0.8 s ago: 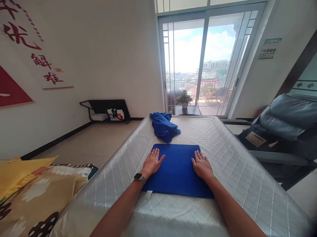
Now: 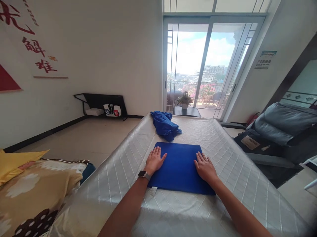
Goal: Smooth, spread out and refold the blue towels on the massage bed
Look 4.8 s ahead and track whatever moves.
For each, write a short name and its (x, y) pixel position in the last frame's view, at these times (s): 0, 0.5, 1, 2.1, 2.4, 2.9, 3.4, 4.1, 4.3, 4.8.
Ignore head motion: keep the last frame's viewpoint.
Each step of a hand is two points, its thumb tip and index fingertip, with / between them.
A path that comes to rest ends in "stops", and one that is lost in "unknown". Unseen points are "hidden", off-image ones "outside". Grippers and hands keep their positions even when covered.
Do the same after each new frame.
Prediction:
left hand: (166, 154)/(160, 147) (174, 156)/(169, 147) (186, 171)/(182, 160) (174, 175)/(173, 161) (205, 192)/(205, 173) (159, 179)/(158, 165) (162, 182)/(158, 166) (161, 182)/(157, 165) (175, 179)/(172, 163) (194, 163)/(190, 153)

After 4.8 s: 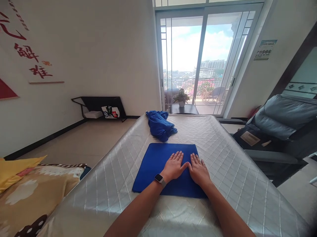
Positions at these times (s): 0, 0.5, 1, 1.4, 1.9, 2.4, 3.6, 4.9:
left hand: (187, 164)/(184, 153) (159, 155)/(154, 148) (159, 155)/(154, 148) (156, 153)/(149, 147) (193, 154)/(190, 148) (172, 148)/(168, 143) (159, 147)/(155, 143) (158, 148)/(154, 143)
right hand: (189, 164)/(191, 155) (189, 164)/(191, 155) (187, 150)/(190, 145) stops

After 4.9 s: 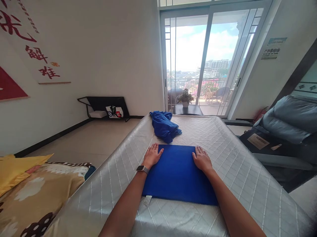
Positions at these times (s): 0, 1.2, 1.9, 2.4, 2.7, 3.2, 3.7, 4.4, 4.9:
left hand: (163, 149)/(158, 144) (169, 150)/(167, 145) (164, 149)/(159, 144) (193, 156)/(190, 149) (193, 154)/(189, 148) (164, 150)/(159, 145) (164, 150)/(160, 145) (164, 150)/(160, 145) (181, 158)/(178, 150)

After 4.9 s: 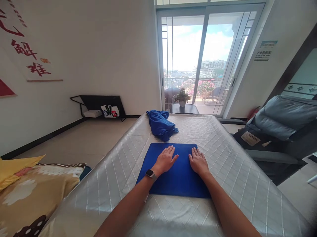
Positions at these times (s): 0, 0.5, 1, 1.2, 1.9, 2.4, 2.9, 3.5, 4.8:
left hand: (178, 155)/(174, 148) (185, 155)/(181, 148) (160, 154)/(156, 147) (161, 154)/(156, 147) (165, 156)/(161, 147) (189, 164)/(186, 155) (160, 159)/(155, 151) (160, 159)/(155, 151) (160, 170)/(156, 159)

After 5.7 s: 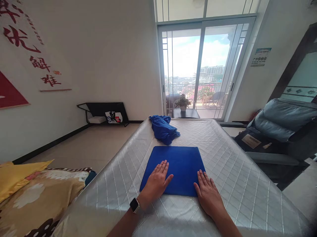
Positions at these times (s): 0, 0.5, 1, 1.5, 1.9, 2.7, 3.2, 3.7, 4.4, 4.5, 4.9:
left hand: (173, 176)/(170, 163) (181, 184)/(180, 169) (159, 184)/(154, 170) (160, 183)/(154, 169) (162, 181)/(155, 168) (179, 162)/(174, 154) unknown
right hand: (195, 184)/(197, 172) (195, 185)/(197, 173) (195, 185)/(198, 172) (192, 168)/(194, 159) (192, 165)/(195, 157) (193, 164)/(196, 157) (193, 165)/(196, 157) (190, 153)/(192, 147) stops

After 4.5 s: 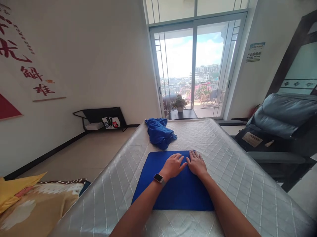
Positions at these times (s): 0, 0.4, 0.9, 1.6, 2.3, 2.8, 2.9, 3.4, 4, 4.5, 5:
left hand: (187, 164)/(185, 157) (184, 159)/(181, 153) (156, 157)/(151, 153) (156, 157)/(152, 152) (192, 165)/(187, 157) (162, 166)/(157, 159) (160, 167)/(155, 159) (160, 166)/(155, 159) (189, 184)/(188, 170) (175, 181)/(171, 168) (159, 183)/(153, 171)

